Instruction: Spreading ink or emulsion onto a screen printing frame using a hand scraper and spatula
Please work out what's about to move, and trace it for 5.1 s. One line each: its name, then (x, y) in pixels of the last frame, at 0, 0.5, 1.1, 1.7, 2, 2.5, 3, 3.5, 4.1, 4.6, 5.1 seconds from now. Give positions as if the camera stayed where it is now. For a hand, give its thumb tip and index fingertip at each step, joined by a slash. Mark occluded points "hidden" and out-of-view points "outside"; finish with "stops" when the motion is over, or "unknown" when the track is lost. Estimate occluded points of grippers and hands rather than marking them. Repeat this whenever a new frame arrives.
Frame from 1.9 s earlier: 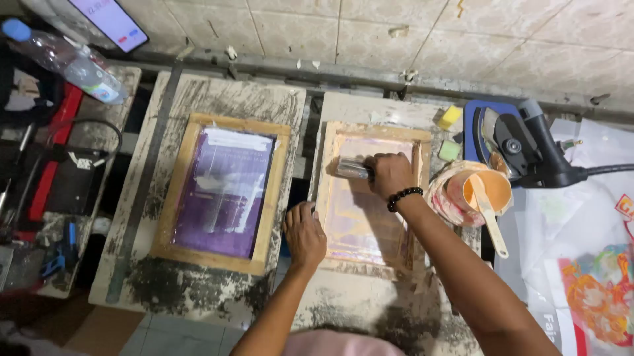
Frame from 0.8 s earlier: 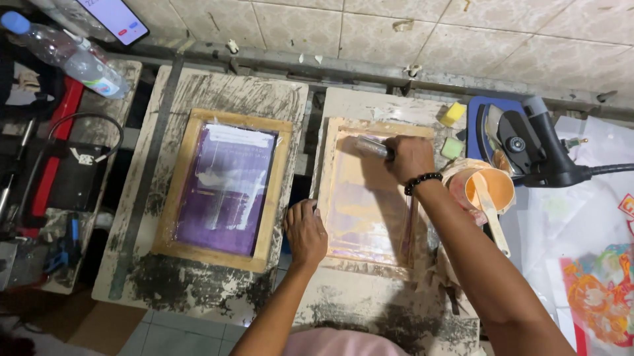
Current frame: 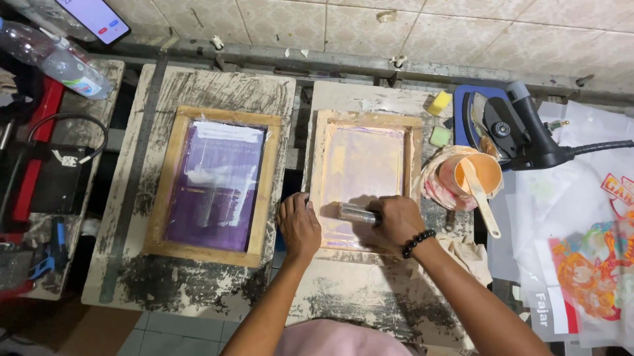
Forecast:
metal hand scraper (squeegee): (361, 214) (349, 176) (347, 165) (354, 188) (350, 189) (359, 162) (361, 214) (352, 193) (343, 188) (352, 167) (361, 147)
right hand: (379, 229)/(373, 218) (360, 187)/(356, 175) (366, 171)/(366, 167) (372, 198)/(371, 193) (363, 200)/(361, 194) (380, 171)/(375, 164) (382, 229)/(378, 220) (368, 199)/(363, 193) (362, 196)/(358, 191) (369, 176)/(364, 171) (377, 162)/(375, 154)

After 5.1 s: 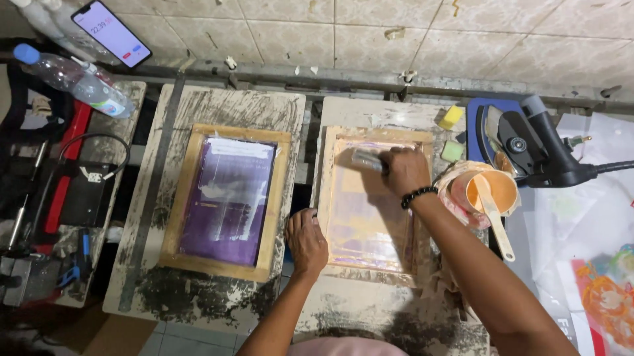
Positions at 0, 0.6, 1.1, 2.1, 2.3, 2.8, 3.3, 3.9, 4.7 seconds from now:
metal hand scraper (squeegee): (371, 160) (365, 230) (367, 230) (361, 185) (363, 163) (382, 153) (381, 163) (362, 191) (362, 199)
right hand: (387, 175)/(385, 167) (385, 245)/(381, 239) (378, 244)/(379, 232) (371, 197)/(374, 183) (373, 178)/(376, 162) (388, 171)/(396, 156) (393, 184)/(396, 172) (379, 202)/(377, 194) (382, 213)/(380, 205)

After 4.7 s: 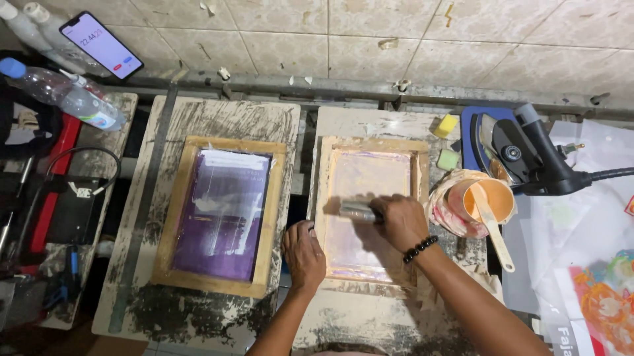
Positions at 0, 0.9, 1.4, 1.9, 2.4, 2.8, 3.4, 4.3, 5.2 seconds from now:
metal hand scraper (squeegee): (360, 210) (354, 185) (359, 222) (360, 190) (356, 228) (359, 188) (358, 163) (362, 209) (359, 207)
right hand: (379, 224)/(377, 216) (372, 196)/(373, 190) (380, 235)/(376, 226) (379, 203)/(377, 195) (375, 240)/(372, 232) (375, 199)/(374, 194) (378, 174)/(376, 164) (382, 222)/(384, 216) (376, 217)/(378, 210)

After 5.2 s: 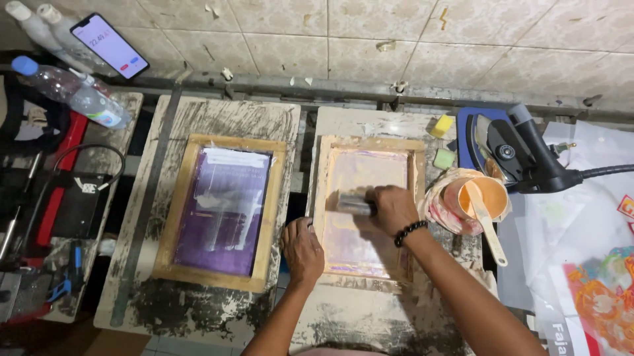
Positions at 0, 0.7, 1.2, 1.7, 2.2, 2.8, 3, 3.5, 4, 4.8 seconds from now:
metal hand scraper (squeegee): (357, 205) (354, 212) (353, 182) (360, 211) (359, 204) (356, 224) (360, 225) (359, 215) (351, 208) (359, 208)
right hand: (374, 215)/(375, 208) (368, 218)/(363, 214) (373, 194)/(371, 184) (377, 224)/(379, 216) (375, 212)/(375, 209) (377, 238)/(373, 227) (378, 237)/(381, 230) (380, 225)/(377, 219) (369, 215)/(370, 212) (379, 221)/(378, 213)

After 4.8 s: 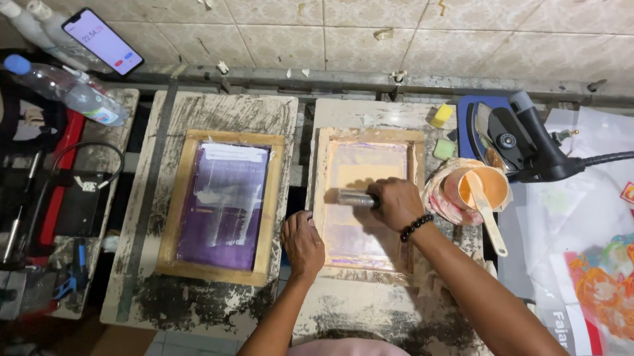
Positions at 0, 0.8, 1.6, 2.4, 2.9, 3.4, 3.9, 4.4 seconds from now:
metal hand scraper (squeegee): (358, 198) (355, 226) (360, 179) (357, 197) (361, 179) (356, 218) (353, 193) (350, 168)
right hand: (378, 211)/(378, 202) (376, 244)/(373, 232) (379, 193)/(377, 182) (377, 210)/(374, 202) (379, 191)/(378, 185) (379, 229)/(374, 218) (366, 200)/(364, 197) (369, 179)/(369, 171)

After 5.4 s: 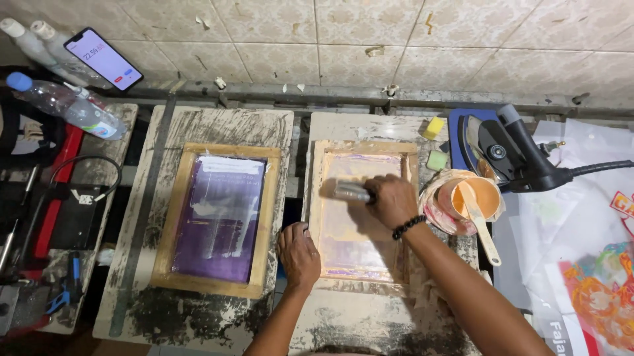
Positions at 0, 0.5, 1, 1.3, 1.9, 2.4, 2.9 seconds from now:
metal hand scraper (squeegee): (355, 192) (358, 223) (351, 195) (359, 201) (349, 234) (396, 226) (429, 227)
left hand: (304, 232)/(309, 226) (304, 231)/(309, 227) (304, 231)/(309, 226) (303, 231)/(309, 228) (305, 232)/(308, 227) (326, 305)/(319, 277) (322, 286)/(318, 272)
right hand: (373, 206)/(373, 197) (377, 239)/(375, 226) (366, 206)/(361, 197) (379, 213)/(375, 204) (364, 250)/(365, 238) (402, 243)/(411, 224) (430, 244)/(431, 220)

